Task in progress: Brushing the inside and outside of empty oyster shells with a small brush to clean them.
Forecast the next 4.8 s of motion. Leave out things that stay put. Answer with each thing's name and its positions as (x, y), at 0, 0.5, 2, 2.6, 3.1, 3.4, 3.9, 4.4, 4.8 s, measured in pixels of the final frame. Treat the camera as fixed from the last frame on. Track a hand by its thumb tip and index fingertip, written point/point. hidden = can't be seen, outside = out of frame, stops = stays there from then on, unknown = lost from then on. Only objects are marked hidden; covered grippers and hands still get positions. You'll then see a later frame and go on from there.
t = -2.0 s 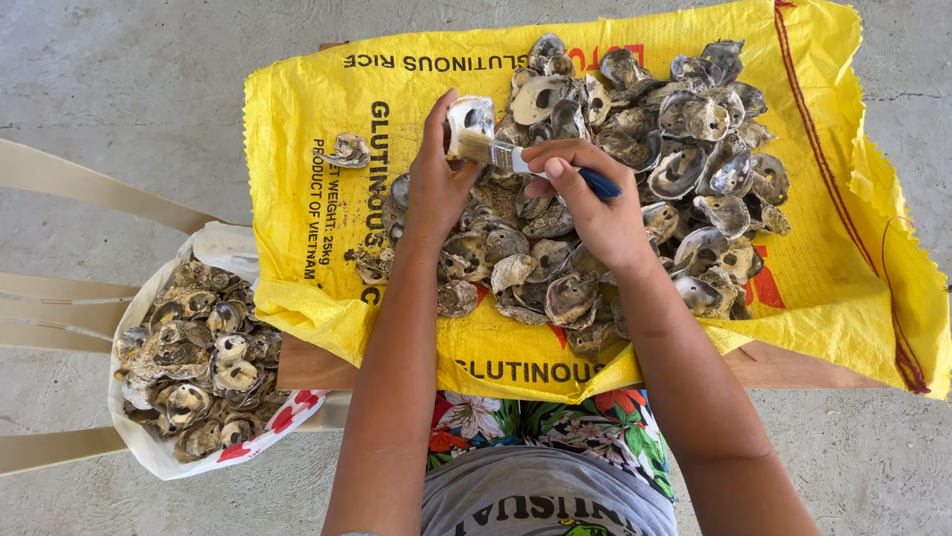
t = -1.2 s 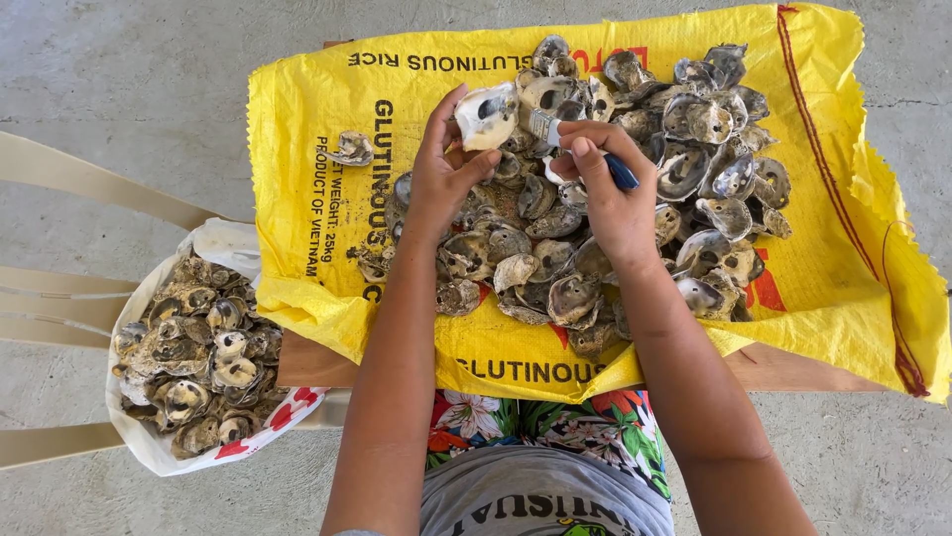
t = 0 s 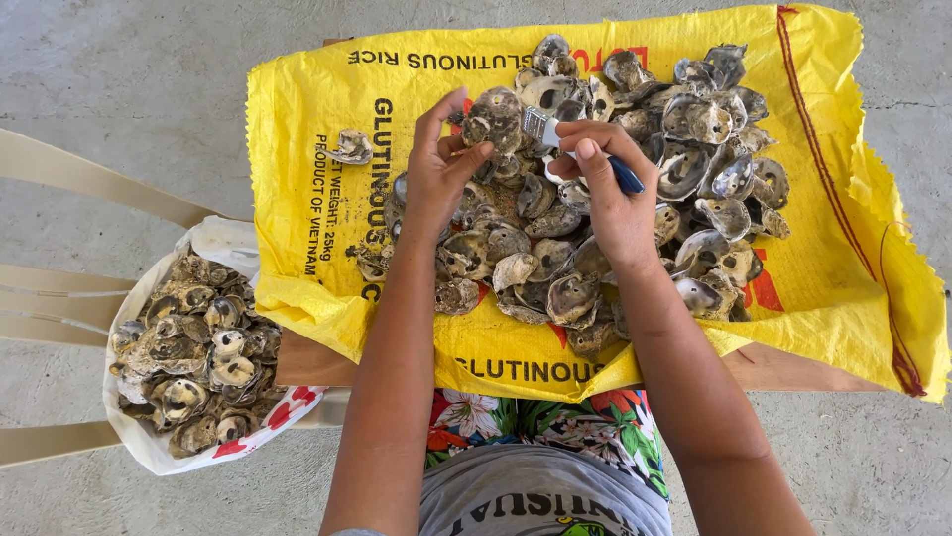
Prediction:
small paintbrush with blue handle: (567, 138) (562, 127) (553, 143) (554, 140) (567, 131) (524, 157) (552, 142) (557, 137) (551, 142)
large oyster shell with white inside and hole: (492, 121) (481, 127) (476, 140) (480, 129) (458, 127) (462, 134) (455, 129) (449, 120) (470, 136)
left hand: (492, 144)/(469, 95) (493, 151)/(459, 107) (482, 155)/(453, 89) (503, 152)/(467, 104) (467, 137)/(450, 111) (473, 141)/(459, 115) (461, 135)/(445, 122) (457, 131)/(438, 111) (476, 140)/(457, 112)
right hand: (588, 140)/(566, 145) (590, 151)/(569, 145) (582, 148)/(562, 152) (576, 151)/(557, 147) (587, 144)/(569, 143) (552, 172)/(535, 169) (575, 152)/(557, 149) stops

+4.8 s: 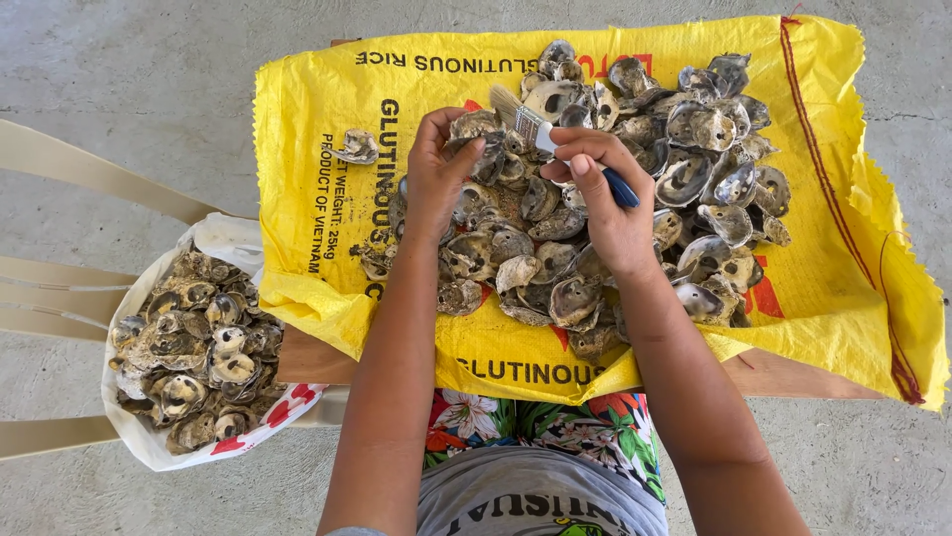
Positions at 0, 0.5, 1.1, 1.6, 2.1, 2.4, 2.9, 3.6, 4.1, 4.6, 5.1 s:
small paintbrush with blue handle: (558, 144) (551, 147) (540, 157) (532, 169) (534, 162) (562, 141) (548, 153) (554, 164) (549, 165) (559, 160) (572, 148)
large oyster shell with white inside and hole: (476, 137) (452, 133) (461, 143) (453, 135) (469, 136) (470, 128) (465, 136) (192, 191) (197, 312) (205, 312) (205, 312)
left hand: (482, 141)/(463, 114) (458, 132)/(441, 109) (456, 132)/(440, 104) (443, 128)/(429, 107) (461, 133)/(446, 114) (463, 132)/(447, 109) (479, 142)/(463, 109) (177, 219)/(141, 213) (213, 338)/(195, 327) (120, 243)/(92, 241) (519, 166)/(494, 112)
right hand: (580, 156)/(562, 152) (575, 158)/(556, 155) (562, 168)/(547, 165) (549, 175)/(535, 176) (555, 176)/(540, 175) (583, 155)/(565, 154) (574, 162)/(554, 161) (552, 172)/(548, 168) (553, 169)/(545, 168) (564, 165)/(555, 168) (572, 158)/(568, 157)

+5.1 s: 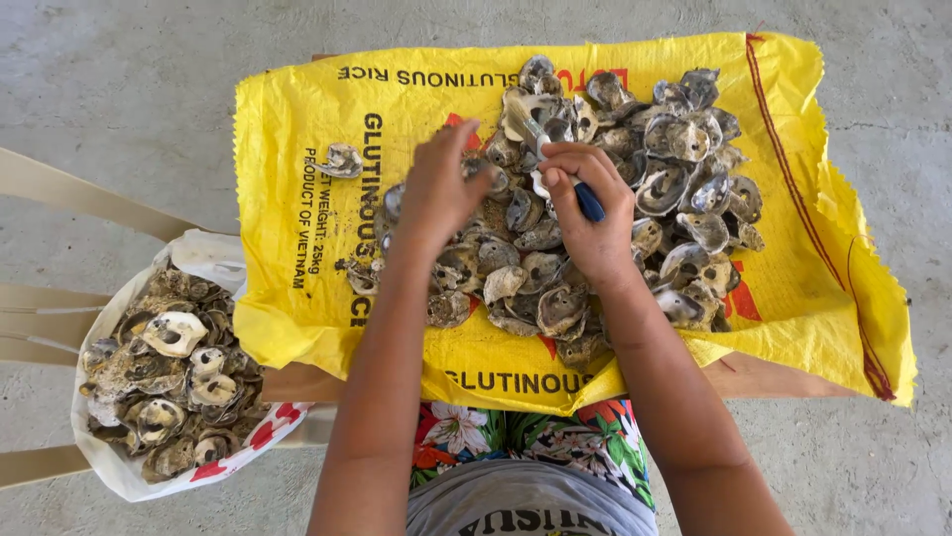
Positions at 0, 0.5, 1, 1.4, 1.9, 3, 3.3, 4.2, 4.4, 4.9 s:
small paintbrush with blue handle: (552, 156) (553, 162) (547, 167) (567, 148) (573, 148) (562, 149) (557, 149) (549, 151) (531, 160) (543, 153)
small oyster shell with white inside and hole: (541, 185) (541, 185) (541, 185) (541, 185) (547, 185) (492, 134) (484, 136) (465, 125) stops
left hand: (500, 174)/(474, 121) (484, 201)/(470, 143) (491, 191)/(474, 136) (533, 205)/(527, 163) (522, 206)/(533, 183) (473, 146)/(475, 137) (459, 145)/(461, 140) (449, 150)/(443, 121) (457, 155)/(451, 124) (450, 150)/(446, 118)
right hand: (551, 166)/(548, 165) (548, 169)/(543, 165) (540, 174)/(539, 171) (574, 158)/(565, 157) (595, 151)/(580, 151) (579, 157)/(564, 158) (572, 158)/(558, 160) (560, 160)/(547, 158) (553, 170)/(535, 165) (564, 161)/(547, 158)

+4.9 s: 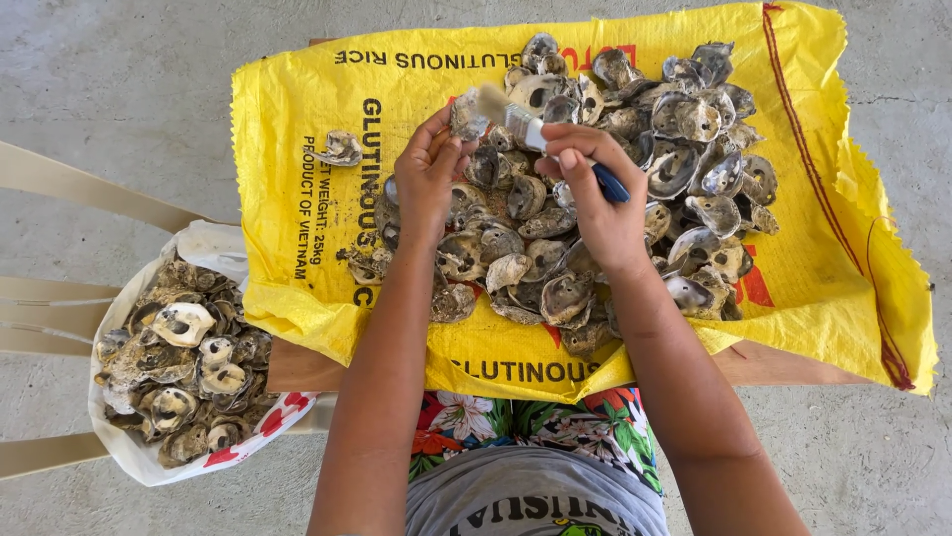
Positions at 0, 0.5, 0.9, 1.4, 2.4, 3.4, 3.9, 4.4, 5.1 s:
small paintbrush with blue handle: (547, 141) (541, 145) (560, 135) (530, 154) (556, 132) (549, 147) (531, 156) (546, 143) (539, 147)
left hand: (454, 140)/(449, 107) (457, 142)/(450, 108) (459, 138)/(454, 106) (464, 137)/(454, 113) (469, 153)/(462, 115) (466, 146)/(451, 108) (453, 132)/(457, 102) (457, 130)/(474, 118) (465, 135)/(473, 112)
right hand: (570, 149)/(552, 147) (570, 153)/(552, 152) (574, 144)/(561, 143) (550, 165)/(535, 161) (579, 144)/(559, 146) (575, 147)/(556, 151) (554, 163)/(538, 162) (579, 159)/(557, 152) (561, 161)/(545, 158)

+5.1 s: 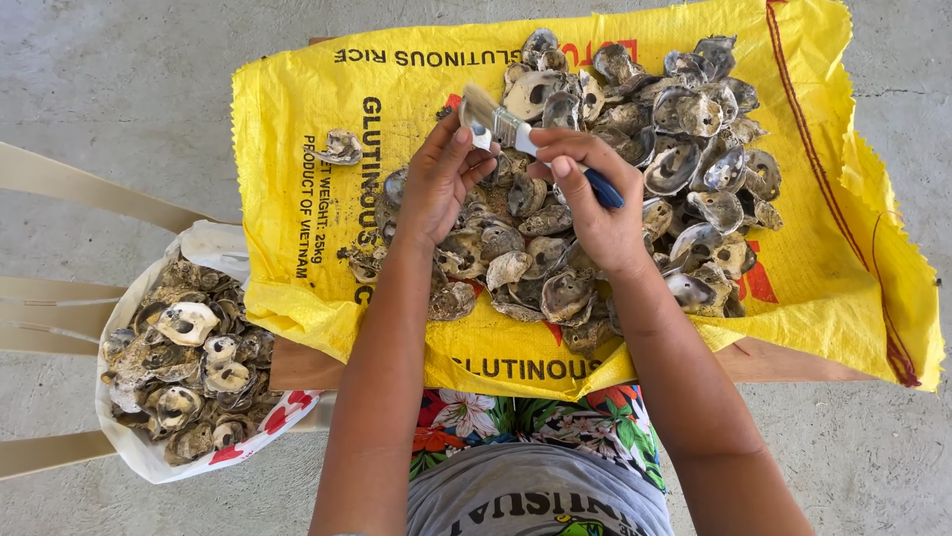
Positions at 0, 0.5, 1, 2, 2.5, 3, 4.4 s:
small paintbrush with blue handle: (537, 143) (539, 157) (549, 153) (545, 144) (547, 152) (548, 140) (579, 123)
small oyster shell with white inside and hole: (476, 122) (465, 113) (461, 110) (472, 120) (471, 120) (468, 124) (369, 98)
left hand: (462, 132)/(471, 107) (458, 130)/(462, 105) (452, 128)/(456, 102) (446, 125)/(469, 128) (447, 127)/(469, 126) (443, 123)/(469, 124) (341, 109)/(364, 86)
right hand: (560, 157)/(543, 154) (566, 157)/(546, 158) (586, 147)/(559, 156) (579, 150)/(555, 154) (581, 149)/(556, 155) (574, 148)/(550, 148) (598, 137)/(579, 143)

